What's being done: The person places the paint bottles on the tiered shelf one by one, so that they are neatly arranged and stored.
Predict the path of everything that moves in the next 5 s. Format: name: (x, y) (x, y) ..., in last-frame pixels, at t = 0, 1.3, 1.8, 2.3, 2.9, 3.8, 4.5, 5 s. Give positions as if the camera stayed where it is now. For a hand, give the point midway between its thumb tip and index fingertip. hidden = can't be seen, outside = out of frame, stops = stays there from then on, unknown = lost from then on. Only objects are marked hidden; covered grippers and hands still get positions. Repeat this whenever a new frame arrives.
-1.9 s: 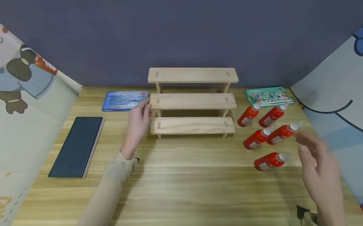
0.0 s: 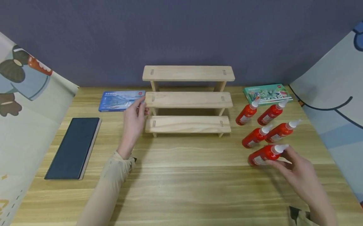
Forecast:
red paint bottle with white cap: (264, 155) (253, 127) (247, 118) (244, 110) (239, 101) (233, 90) (230, 90) (229, 90)
right hand: (272, 155) (260, 127) (253, 116) (247, 106) (245, 96) (239, 83) (235, 84) (242, 80)

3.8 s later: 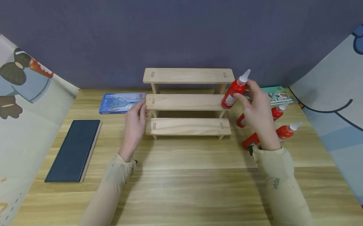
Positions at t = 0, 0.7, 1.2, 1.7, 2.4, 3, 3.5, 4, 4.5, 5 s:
right hand: (239, 86) (235, 86) (243, 83) (257, 90) (270, 113) (270, 125) (266, 129) (263, 132) (260, 135) (259, 137)

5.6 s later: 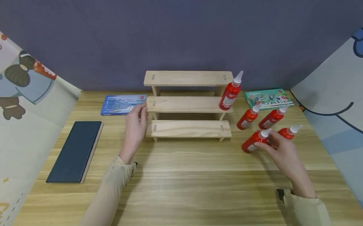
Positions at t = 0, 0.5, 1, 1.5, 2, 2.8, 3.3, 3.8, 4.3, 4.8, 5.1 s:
red paint bottle with white cap: (255, 142) (253, 139) (251, 133) (248, 129) (240, 126) (222, 116) (211, 109) (203, 104) (194, 98) (189, 96) (188, 96)
right hand: (259, 140) (261, 135) (259, 129) (254, 124) (245, 121) (225, 109) (214, 102) (204, 97) (193, 91) (188, 89) (187, 89)

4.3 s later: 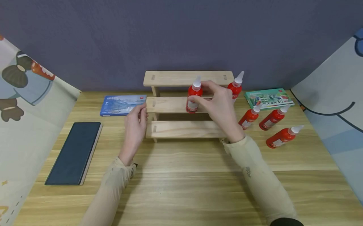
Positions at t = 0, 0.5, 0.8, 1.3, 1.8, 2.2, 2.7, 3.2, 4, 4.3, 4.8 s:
right hand: (194, 91) (188, 89) (188, 89) (192, 89) (210, 93) (227, 98) (255, 103) (291, 109) (299, 125) (290, 129) (289, 132)

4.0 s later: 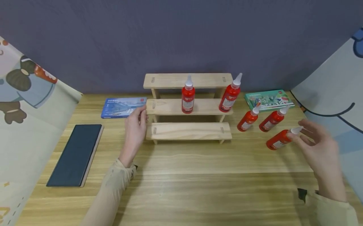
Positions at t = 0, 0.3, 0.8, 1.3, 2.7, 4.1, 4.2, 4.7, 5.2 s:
red paint bottle with white cap: (281, 139) (281, 139) (281, 139) (280, 139) (257, 125) (222, 120) (219, 120) (210, 121) (199, 121)
right hand: (299, 126) (290, 130) (289, 133) (288, 136) (265, 118) (226, 114) (223, 113) (212, 116) (201, 115)

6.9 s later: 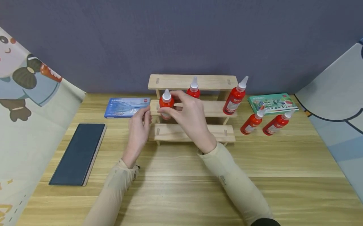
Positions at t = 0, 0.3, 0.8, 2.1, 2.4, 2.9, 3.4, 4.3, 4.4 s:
red paint bottle with white cap: (166, 105) (162, 104) (158, 101) stops
right hand: (163, 102) (159, 99) (155, 96) (155, 92) (156, 96) (166, 103) (188, 109) (245, 105) (256, 103)

